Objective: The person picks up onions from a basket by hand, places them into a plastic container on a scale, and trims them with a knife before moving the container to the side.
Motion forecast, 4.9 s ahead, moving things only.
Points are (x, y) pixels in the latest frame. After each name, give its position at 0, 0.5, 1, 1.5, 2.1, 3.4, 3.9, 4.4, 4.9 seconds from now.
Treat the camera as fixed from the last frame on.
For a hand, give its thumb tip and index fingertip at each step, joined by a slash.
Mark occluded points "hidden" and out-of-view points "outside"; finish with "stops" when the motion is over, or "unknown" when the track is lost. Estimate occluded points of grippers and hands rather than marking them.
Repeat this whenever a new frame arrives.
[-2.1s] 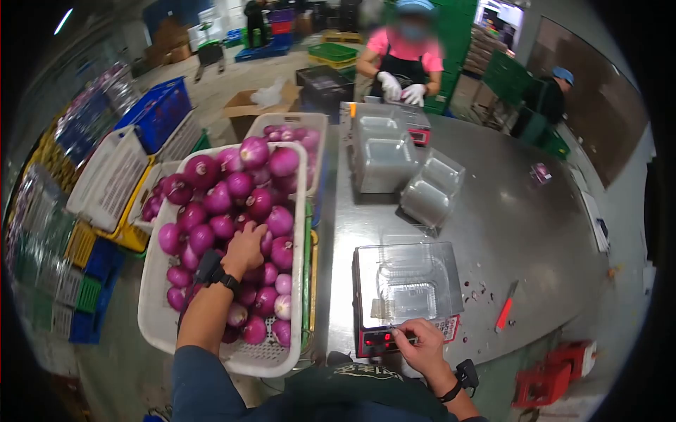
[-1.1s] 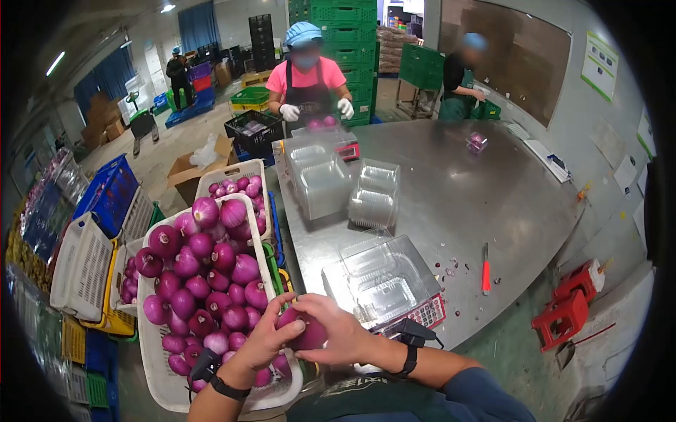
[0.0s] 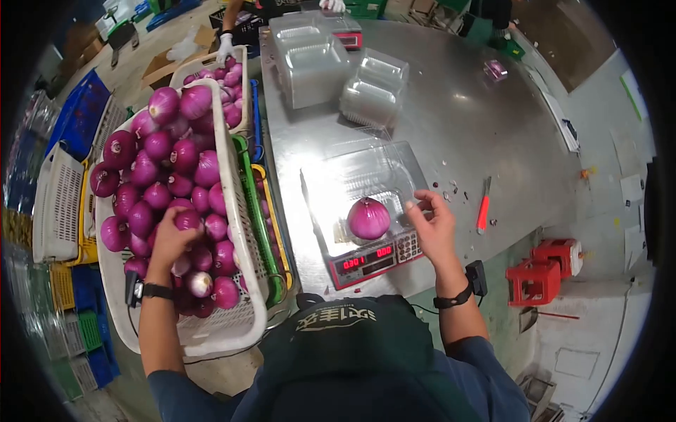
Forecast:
clear plastic clamshell container: (368, 200) (368, 200) (368, 200) (368, 200) (372, 203) (423, 193) (465, 136) (501, 76) (501, 76)
red onion: (369, 218) (369, 218) (374, 223) (371, 222) (367, 221) (407, 199) (462, 130) hidden hidden
red onion: (187, 222) (311, 279) (441, 218) (419, 200) (399, 206) (437, 187) (474, 141) hidden hidden
left hand: (196, 233)/(187, 211) (325, 299)/(300, 241) (398, 242)/(377, 209) (391, 234)/(375, 199) (362, 249)/(340, 222) (395, 224)/(387, 212) (401, 204)/(387, 195) (209, 307)/(200, 311) (215, 305)/(209, 311)
right hand: (405, 208)/(414, 196) (393, 271)/(390, 227) (435, 240)/(447, 196) (417, 219)/(431, 177) (410, 190)/(415, 162) (454, 214)/(447, 202) (485, 136)/(474, 138) (390, 85)/(388, 83) (373, 87)/(375, 97)

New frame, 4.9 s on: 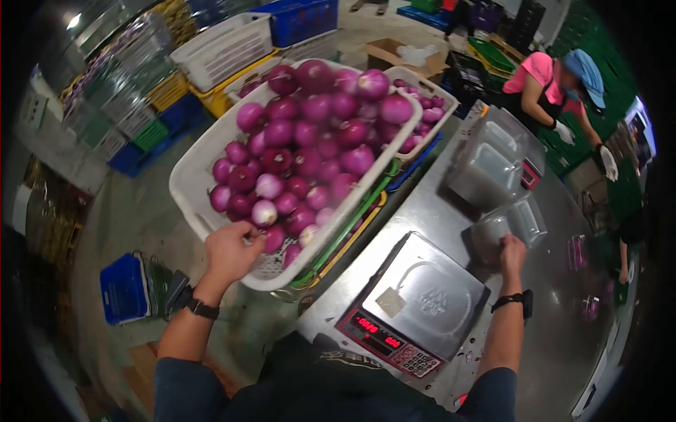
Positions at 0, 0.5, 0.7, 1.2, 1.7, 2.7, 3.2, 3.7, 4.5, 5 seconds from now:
clear plastic clamshell container: (508, 229) (428, 292) (425, 295) (431, 293) stops
red onion: hidden hidden (245, 175) (247, 164) (292, 300) (398, 381) (403, 388) (414, 359) (438, 344) (459, 351)
red-handled knife: (463, 399) (463, 399) (463, 399) (487, 388) (486, 377) (395, 400) (441, 403) (471, 391) stops
left hand: (264, 240)/(255, 238) (232, 177)/(238, 164) (242, 177)/(249, 172) (240, 185)/(256, 155) (287, 332)/(312, 278) (400, 421)/(431, 382) outside/(438, 387) (402, 384)/(427, 343) (272, 225)/(267, 200) (269, 195)/(275, 184)
right hand: (512, 231)/(506, 238) (411, 325)/(415, 322) (408, 330)/(418, 323) (470, 388)/(476, 391) (474, 388)/(481, 387) (412, 411)/(425, 403) (442, 406)/(451, 401) (406, 392)/(441, 367) (448, 353)/(444, 330) (453, 352)/(477, 339)

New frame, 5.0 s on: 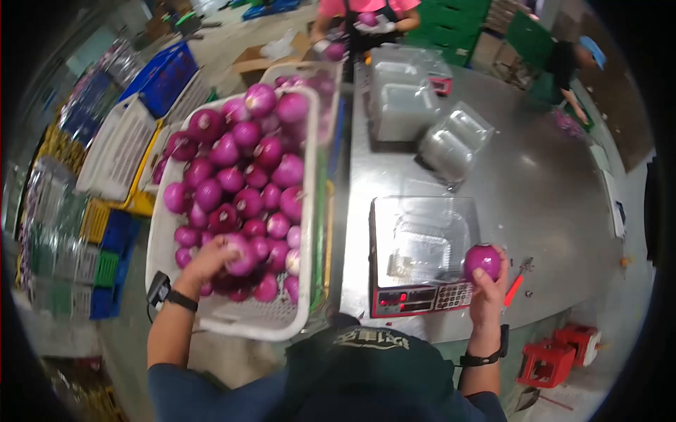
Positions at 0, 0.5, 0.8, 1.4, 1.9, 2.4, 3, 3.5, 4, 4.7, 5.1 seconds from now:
red onion: (483, 264) (471, 250) (472, 251) (444, 254) (444, 254) (444, 254) (444, 254) (444, 254) (445, 253) (451, 248) (451, 248)
red onion: (237, 254) (307, 288) (375, 290) (408, 277) (452, 298) (491, 318) (501, 334) (460, 291) (432, 262) (423, 260) (423, 260)
red-handled knife: (517, 284) (517, 284) (517, 284) (517, 284) (515, 283) (505, 334) (497, 328) (517, 281) stops
left hand: (238, 254)/(235, 241) (299, 324)/(298, 250) (345, 298)/(395, 255) (409, 269)/(426, 249) (461, 293)/(471, 279) (509, 308)/(508, 311) (522, 331)/(519, 322) (477, 315)/(476, 268) (444, 277)/(444, 248) (386, 272)/(373, 259) (406, 284)/(404, 276)
right hand: (479, 270)/(490, 246) (464, 271)/(477, 232) (473, 271)/(485, 233) (483, 259)/(492, 240) (510, 294)/(520, 289) (508, 338)/(515, 330) (502, 337)/(505, 331) (508, 295)/(521, 282) (446, 274)/(459, 240) (478, 235)/(483, 225) (471, 218)/(473, 196)

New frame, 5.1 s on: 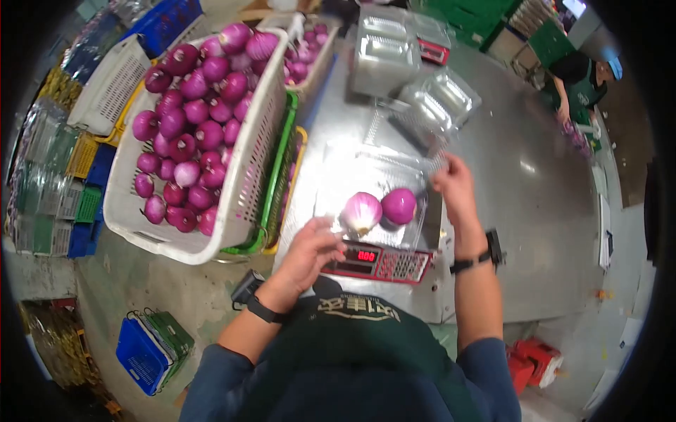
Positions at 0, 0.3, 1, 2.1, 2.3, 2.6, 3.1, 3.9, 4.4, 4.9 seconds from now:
clear plastic clamshell container: (382, 195) (378, 210) (431, 220) (553, 155) stops
red onion: (399, 206) (400, 209) (457, 222) hidden hidden hidden hidden hidden hidden hidden
red onion: (361, 212) (366, 212) (424, 224) hidden hidden hidden hidden hidden hidden hidden
clear plastic clamshell container: hidden hidden hidden (435, 99) (435, 100) (441, 96) (375, 190) stops
red onion: hidden hidden hidden hidden hidden hidden (169, 115) (331, 189) (393, 216) (388, 202)
red onion: hidden hidden hidden hidden hidden hidden hidden (171, 83) (208, 66) (169, 109)
left hand: (332, 232)/(335, 224) (337, 230)/(332, 229) (406, 240)/(401, 226) (191, 221)/(185, 221) (176, 208)/(170, 204) (154, 140)/(144, 127) (176, 122)/(164, 108) (172, 98)/(167, 87) (213, 77)/(201, 57) (159, 134)/(179, 82)
right hand: (431, 180)/(439, 159) (417, 254)/(427, 216) (464, 236)/(453, 227) (418, 105)/(424, 113) (433, 101)/(435, 110) (437, 131)/(435, 138) (314, 201)/(322, 188) (309, 195)/(355, 170) (367, 223)/(417, 201) (372, 220)/(403, 182)

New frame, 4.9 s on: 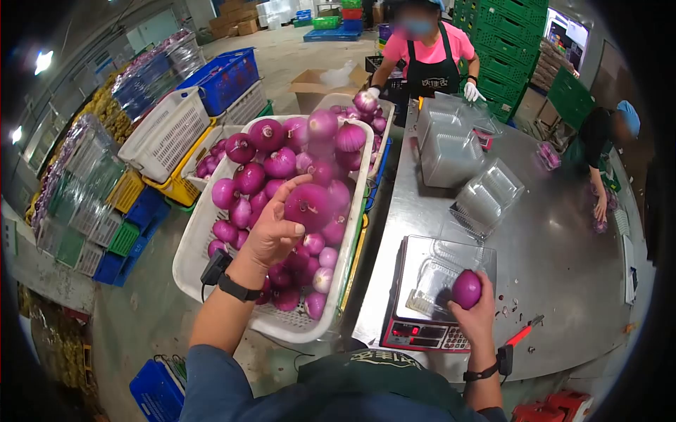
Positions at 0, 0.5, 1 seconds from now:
red onion: (309, 207) (420, 284) (452, 295)
left hand: (306, 232)/(312, 178) (421, 311)/(415, 250) (455, 308)/(454, 282)
right hand: (454, 304)/(478, 274) (461, 302)/(482, 275) (469, 304)/(488, 277)

